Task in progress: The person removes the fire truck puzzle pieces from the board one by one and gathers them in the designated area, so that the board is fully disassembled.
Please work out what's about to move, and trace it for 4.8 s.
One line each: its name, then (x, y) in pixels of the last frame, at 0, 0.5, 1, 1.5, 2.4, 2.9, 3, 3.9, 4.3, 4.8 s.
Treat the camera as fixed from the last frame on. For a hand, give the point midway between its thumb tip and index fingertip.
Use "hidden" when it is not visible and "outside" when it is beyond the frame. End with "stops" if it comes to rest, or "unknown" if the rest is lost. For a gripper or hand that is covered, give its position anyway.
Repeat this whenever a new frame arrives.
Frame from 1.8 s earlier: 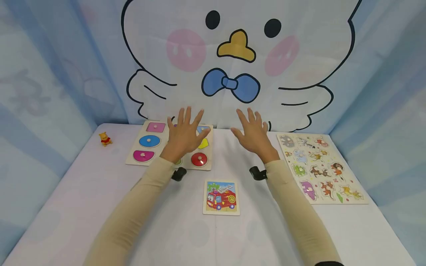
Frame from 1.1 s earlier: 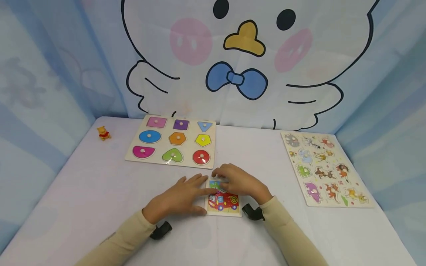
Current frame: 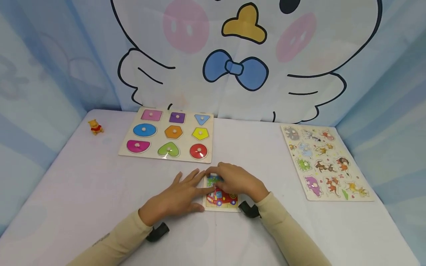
puzzle piece with green tree and sky corner: (212, 180) (211, 180) (211, 180) (212, 179) (233, 166) (245, 168) stops
right hand: (211, 180) (212, 178) (212, 179) (211, 178) (232, 165) (246, 166) (244, 168) stops

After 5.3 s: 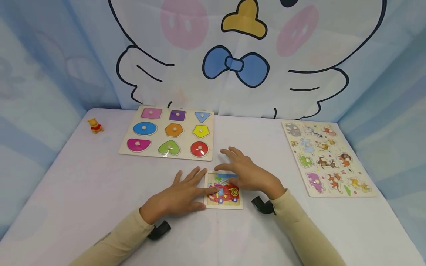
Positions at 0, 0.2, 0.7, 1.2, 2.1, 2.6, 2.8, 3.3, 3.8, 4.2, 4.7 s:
puzzle piece with treetop and ladder: (223, 178) (223, 178) (223, 177) (222, 177) (223, 176) (223, 177) (223, 177) (223, 176) (223, 177) (222, 177) (242, 162)
right hand: (223, 174) (222, 180) (220, 181) (221, 180) (221, 178) (220, 178) (220, 179) (220, 178) (221, 178) (221, 178) (241, 163)

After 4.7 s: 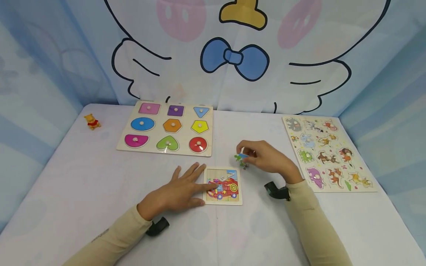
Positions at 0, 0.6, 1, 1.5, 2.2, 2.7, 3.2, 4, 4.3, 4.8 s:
puzzle piece with treetop and ladder: (241, 157) (257, 161) (255, 161) (254, 161) (254, 162) (258, 162) stops
right hand: (241, 159) (258, 162) (255, 161) (255, 161) (255, 161) (255, 149) (226, 176) stops

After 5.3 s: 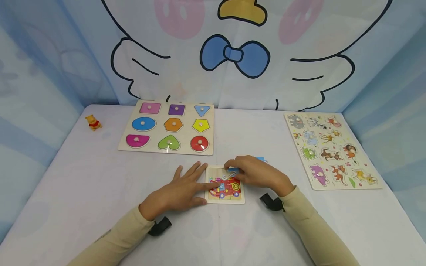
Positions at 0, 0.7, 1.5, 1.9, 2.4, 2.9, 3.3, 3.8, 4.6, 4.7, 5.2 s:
puzzle piece with blue sky and ladder end: (233, 172) (243, 162) (276, 159) stops
right hand: (230, 174) (240, 164) (273, 160) (270, 160) (271, 159) (271, 160) (271, 160) (258, 145) (217, 183) stops

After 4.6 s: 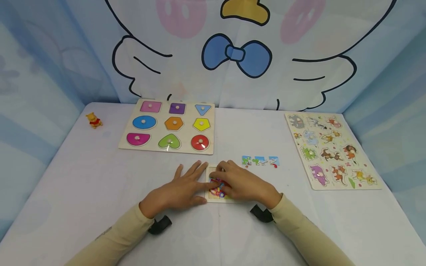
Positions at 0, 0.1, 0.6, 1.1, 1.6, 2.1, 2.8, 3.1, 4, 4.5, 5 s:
puzzle piece with fire truck windshield: (216, 182) (215, 182) (215, 182) (215, 181) (214, 182) (214, 182) (225, 169) (248, 161) (248, 172) stops
right hand: (217, 182) (217, 182) (217, 180) (215, 180) (214, 180) (214, 180) (224, 168) (248, 161) (248, 172) stops

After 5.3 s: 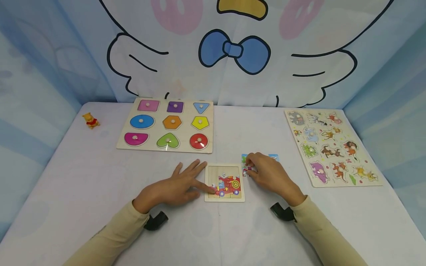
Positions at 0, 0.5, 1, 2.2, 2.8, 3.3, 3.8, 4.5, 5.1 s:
puzzle piece with red truck body: (225, 182) (225, 182) (225, 182) (225, 182) (225, 181) (225, 181) (225, 180) (230, 175) (265, 165)
right hand: (247, 169) (248, 167) (248, 165) (223, 182) (222, 180) (222, 181) (223, 181) (230, 174) (263, 165)

